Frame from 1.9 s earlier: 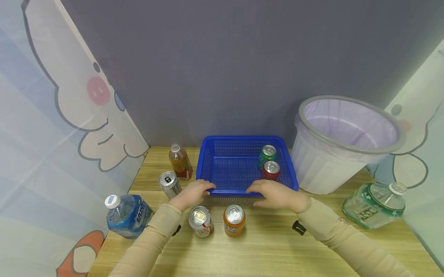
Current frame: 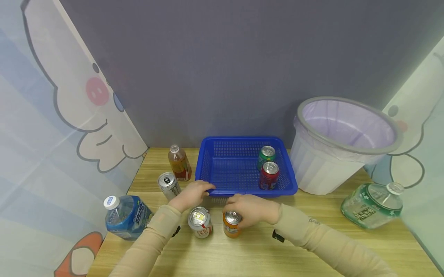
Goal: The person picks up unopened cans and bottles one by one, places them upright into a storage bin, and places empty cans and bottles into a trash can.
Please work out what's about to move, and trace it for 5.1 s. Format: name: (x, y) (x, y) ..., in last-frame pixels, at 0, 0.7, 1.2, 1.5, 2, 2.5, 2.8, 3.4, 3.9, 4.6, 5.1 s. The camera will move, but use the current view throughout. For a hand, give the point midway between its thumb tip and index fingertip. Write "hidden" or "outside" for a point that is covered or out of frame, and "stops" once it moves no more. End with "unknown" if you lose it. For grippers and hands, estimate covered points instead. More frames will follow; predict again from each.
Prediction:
orange Fanta can: (232, 222) (232, 223) (232, 223) (232, 223) (232, 223) (232, 223) (232, 223) (233, 219) (236, 211) (241, 199) (245, 189)
right hand: (230, 225) (228, 230) (228, 231) (228, 232) (229, 231) (227, 231) (227, 231) (229, 225) (234, 215) (240, 200) (245, 190)

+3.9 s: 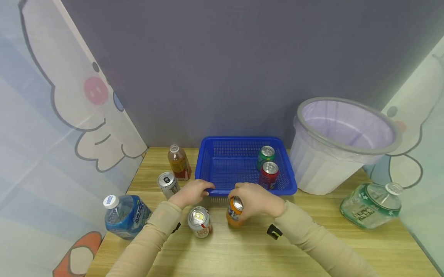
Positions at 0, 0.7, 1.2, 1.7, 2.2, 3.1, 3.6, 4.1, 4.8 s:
orange Fanta can: (236, 211) (241, 199) (245, 189) (249, 179) (249, 170) (246, 161) stops
right hand: (233, 214) (240, 200) (244, 190) (249, 179) (248, 169) (244, 158) stops

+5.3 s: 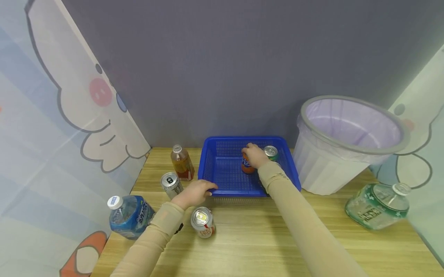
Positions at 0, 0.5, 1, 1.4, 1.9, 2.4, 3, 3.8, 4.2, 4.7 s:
right hand: (245, 156) (247, 157) (244, 158) (245, 158) (242, 165) (247, 182) (272, 194) (276, 197) stops

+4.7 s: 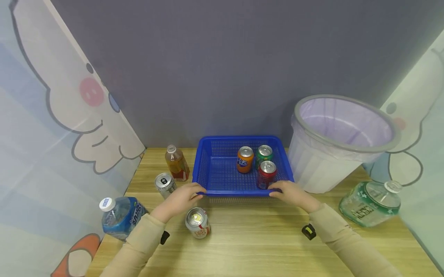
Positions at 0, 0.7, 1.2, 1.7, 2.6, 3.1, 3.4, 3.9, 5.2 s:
silver Diet Coke can with red lettering: (198, 223) (198, 223) (199, 222) (200, 223) (200, 223) (205, 222) (208, 219) (214, 213) (236, 175)
left hand: (203, 198) (203, 207) (202, 221) (202, 228) (201, 228) (204, 226) (207, 224) (216, 215) (238, 172)

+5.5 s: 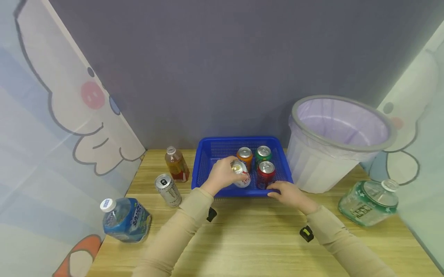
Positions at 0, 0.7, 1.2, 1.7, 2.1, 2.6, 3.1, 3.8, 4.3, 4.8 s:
left hand: (243, 171) (246, 175) (247, 178) (249, 176) (248, 173) (245, 173) (246, 173) (245, 173) (242, 174) (237, 178)

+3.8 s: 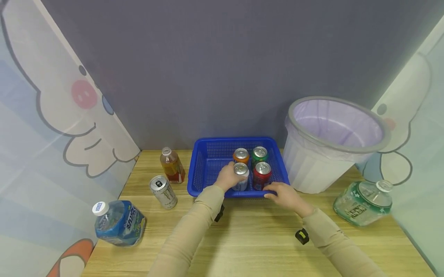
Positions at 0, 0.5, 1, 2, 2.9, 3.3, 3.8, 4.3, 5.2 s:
left hand: (241, 174) (238, 175) (234, 179) (224, 187) (200, 184) (182, 176) (162, 174) (157, 179) (156, 186)

